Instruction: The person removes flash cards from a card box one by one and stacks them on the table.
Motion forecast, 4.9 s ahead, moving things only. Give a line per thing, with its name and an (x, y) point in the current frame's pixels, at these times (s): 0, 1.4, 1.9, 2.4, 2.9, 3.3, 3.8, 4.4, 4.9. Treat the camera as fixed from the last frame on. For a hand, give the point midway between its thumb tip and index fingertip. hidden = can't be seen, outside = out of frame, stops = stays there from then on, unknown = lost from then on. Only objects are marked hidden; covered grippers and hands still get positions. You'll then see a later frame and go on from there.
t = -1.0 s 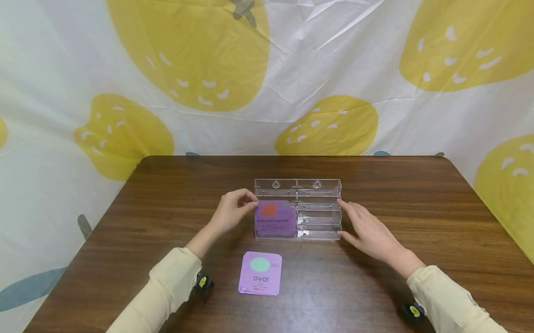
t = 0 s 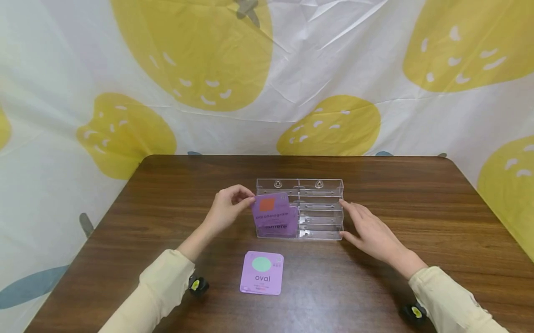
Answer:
purple parallelogram flash card: (271, 211) (263, 256) (262, 267) (262, 271) stops
left hand: (258, 197) (249, 236) (251, 243) (253, 245) (253, 245) (252, 245) (250, 233) (257, 214) (262, 207)

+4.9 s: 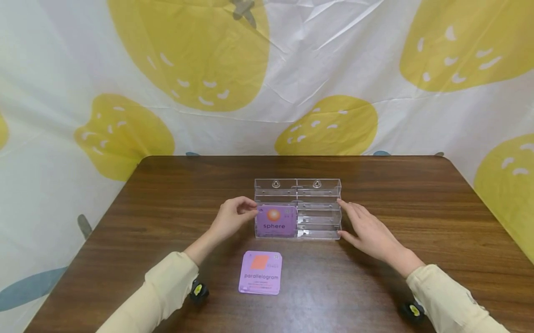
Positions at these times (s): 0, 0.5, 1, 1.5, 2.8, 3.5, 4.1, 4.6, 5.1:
purple sphere flash card: (275, 221) (274, 221) (275, 222) (273, 218) (265, 214) (259, 250) (260, 268) stops
left hand: (261, 207) (263, 208) (262, 210) (260, 206) (249, 204) (246, 233) (249, 245) (249, 248) (247, 248)

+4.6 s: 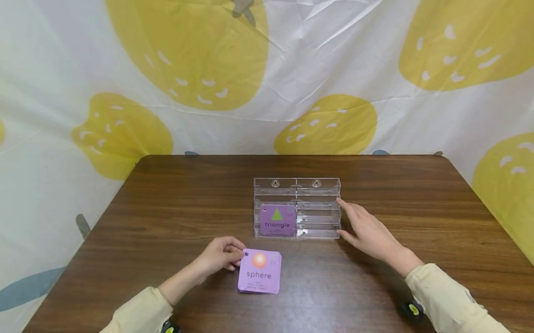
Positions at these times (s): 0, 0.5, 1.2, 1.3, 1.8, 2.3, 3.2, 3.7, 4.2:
left hand: (249, 247) (246, 248) (245, 248) (245, 248) (249, 232) (260, 210) (266, 206) stops

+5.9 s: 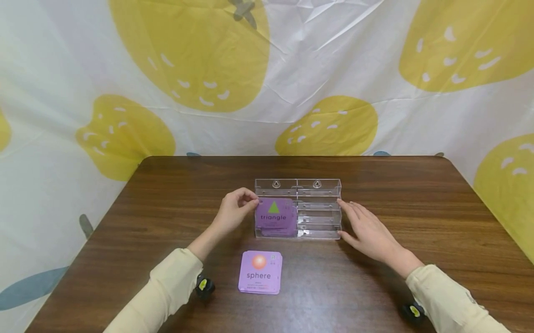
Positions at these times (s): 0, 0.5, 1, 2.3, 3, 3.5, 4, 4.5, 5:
purple triangle flash card: (274, 215) (271, 215) (267, 233) (261, 272) stops
left hand: (262, 199) (258, 200) (253, 215) (251, 246) (249, 247) (249, 249) (248, 248) (247, 239) (249, 227)

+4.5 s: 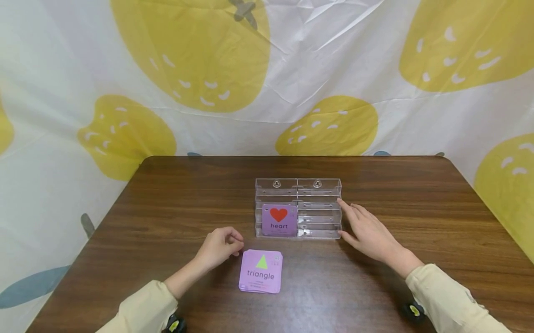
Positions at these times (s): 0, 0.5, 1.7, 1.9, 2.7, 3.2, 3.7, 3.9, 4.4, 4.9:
purple heart flash card: (279, 220) (279, 220) (279, 220) (279, 220) (279, 222) (279, 221) (275, 220) (274, 218) (279, 217) (279, 232)
left hand: (247, 239) (250, 227) (263, 205) (266, 205) (269, 210) (268, 209) (265, 206) (263, 204) (267, 203) (264, 219)

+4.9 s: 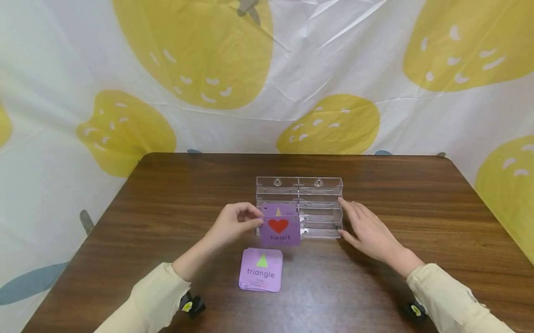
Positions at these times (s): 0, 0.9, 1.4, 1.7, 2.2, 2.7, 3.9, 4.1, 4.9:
purple heart flash card: (280, 231) (262, 264) (262, 270) stops
left hand: (265, 217) (254, 241) (254, 248) (252, 248) (251, 247) (252, 247) (264, 209) stops

